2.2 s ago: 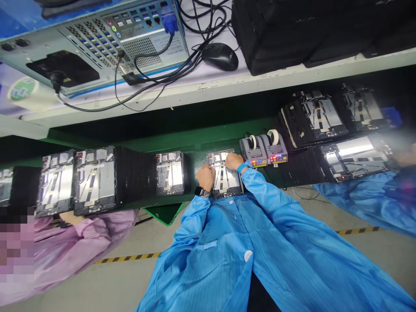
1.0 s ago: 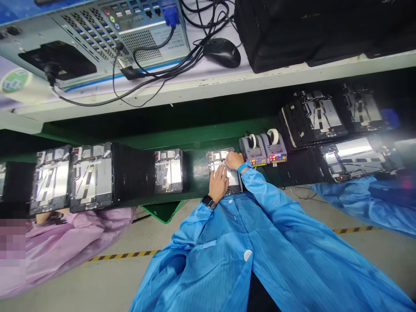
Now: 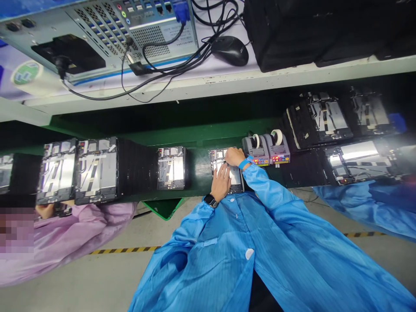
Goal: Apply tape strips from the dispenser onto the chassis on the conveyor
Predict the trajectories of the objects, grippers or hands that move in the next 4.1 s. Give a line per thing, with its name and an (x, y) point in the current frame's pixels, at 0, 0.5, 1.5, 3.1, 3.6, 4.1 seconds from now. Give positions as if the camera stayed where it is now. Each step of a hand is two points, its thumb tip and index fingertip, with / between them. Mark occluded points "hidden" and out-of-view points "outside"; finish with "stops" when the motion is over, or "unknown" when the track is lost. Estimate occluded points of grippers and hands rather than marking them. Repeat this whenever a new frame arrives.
silver and black tablet chassis: (226, 170) (226, 170) (226, 170) (226, 171) (180, 168) (171, 168)
left hand: (230, 179)/(230, 167) (230, 179)/(230, 167) (230, 179)/(231, 167) (218, 168)/(213, 161) unknown
right hand: (228, 158)/(228, 160) (228, 161)/(230, 163) (229, 161)/(230, 163) (236, 175)/(238, 167) (190, 177)/(192, 169) (230, 179)/(230, 185)

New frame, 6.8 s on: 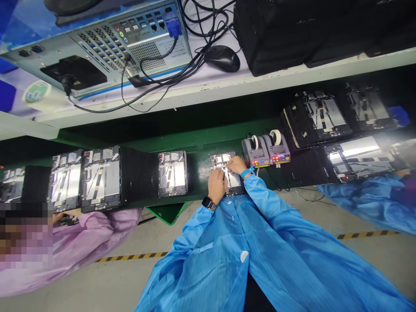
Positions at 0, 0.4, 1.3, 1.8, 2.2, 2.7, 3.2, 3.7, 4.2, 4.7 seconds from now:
small white tape strip: hidden hidden hidden hidden (278, 166) (276, 166) (281, 167) (245, 138) (232, 137) (229, 144)
small white tape strip: hidden hidden hidden hidden hidden (283, 165) (273, 170) hidden hidden hidden
left hand: (225, 177)/(224, 169) (230, 182)/(228, 171) (223, 178)/(219, 168) (213, 168)/(212, 166) (211, 168)/(211, 167) (210, 168)/(209, 168) (229, 165)/(223, 157) (234, 159)/(226, 151) (231, 158)/(225, 151) (230, 158)/(226, 152)
right hand: (227, 166)/(228, 168) (229, 166)/(229, 168) (228, 171)/(225, 165) (240, 173)/(238, 168) (281, 166)/(279, 169) (279, 165)/(282, 168) (271, 172)/(280, 170) (242, 153)/(245, 139) (234, 158)/(234, 140) (236, 158)/(230, 145)

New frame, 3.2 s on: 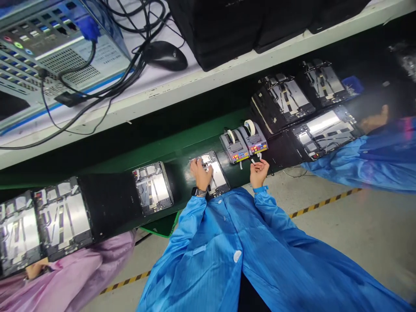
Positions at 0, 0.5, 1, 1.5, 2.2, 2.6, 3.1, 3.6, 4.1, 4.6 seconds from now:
small white tape strip: (259, 156) (218, 136) (206, 137) (206, 144) (203, 142) (203, 145) (202, 145) (212, 133) (200, 146) (185, 155)
left hand: (210, 166)/(202, 159) (214, 159)/(203, 152) (210, 158)/(203, 153) (210, 159)/(204, 153) (210, 158)/(204, 153) (210, 158)/(204, 153) (211, 158)/(205, 153) (210, 158)/(205, 153) (188, 167)/(184, 161) (195, 168)/(193, 167)
right hand: (252, 164)/(260, 159) (219, 151)/(219, 136) (213, 157)/(208, 139) (215, 157)/(206, 145) (213, 159)/(205, 144) (213, 159)/(204, 147) (211, 160)/(204, 148) (214, 154)/(214, 135) (206, 162)/(203, 148) (197, 164)/(188, 156)

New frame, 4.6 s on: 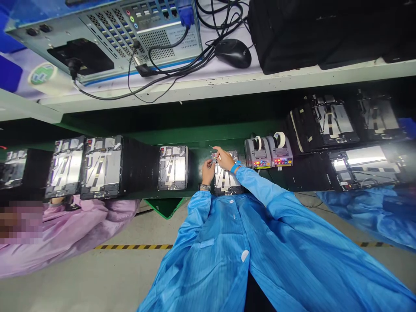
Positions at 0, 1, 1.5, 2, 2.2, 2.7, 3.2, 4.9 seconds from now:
silver and black tablet chassis: (227, 173) (227, 173) (227, 173) (227, 173) (227, 173) (227, 173) (227, 173) (171, 167)
small white tape strip: (211, 146) (217, 148) (216, 162) (215, 162) (215, 161) hidden hidden hidden
left hand: (215, 162)/(213, 160) (216, 161)/(212, 160) (215, 161)/(210, 155) (215, 161)/(214, 157) (216, 161)/(215, 158) (215, 162)/(216, 158) (216, 162)/(216, 158) (160, 167)/(158, 165)
right hand: (219, 158)/(213, 148) (219, 161)/(218, 152) (220, 166)/(217, 162) (220, 164)/(216, 162) (221, 164)/(216, 162) (223, 162)/(216, 162) (222, 164)/(216, 159) (172, 180)/(180, 165)

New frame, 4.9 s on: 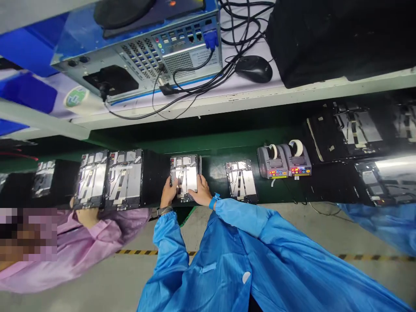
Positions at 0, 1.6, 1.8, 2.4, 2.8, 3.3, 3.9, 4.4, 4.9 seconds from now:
left hand: (176, 178)/(173, 176) (225, 175)/(225, 175) (225, 174)/(225, 175) (225, 173)/(226, 174) (228, 175)/(226, 173) (229, 176)/(227, 174) (229, 176)/(227, 175) (229, 176)/(227, 174) (239, 178)/(228, 168)

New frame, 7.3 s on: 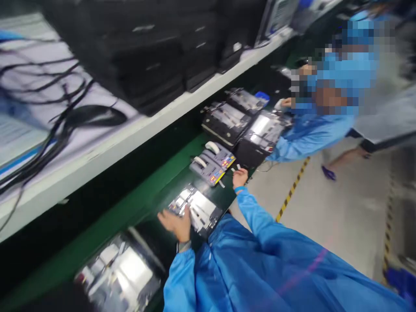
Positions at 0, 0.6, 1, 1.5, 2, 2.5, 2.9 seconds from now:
small white tape strip: (239, 167) (178, 176) (173, 176) (178, 183) (175, 180) stops
left hand: (185, 207)/(165, 210) (190, 194)/(179, 192) (189, 192)/(181, 192) (190, 191)/(182, 192) (191, 191)/(182, 192) (191, 191)/(181, 193) (186, 192)/(180, 191)
right hand: (232, 171)/(236, 169) (191, 188)/(181, 176) (191, 189)/(176, 176) (194, 190)/(181, 184) (192, 191)/(178, 181) (192, 192)/(178, 178) (191, 192)/(177, 176)

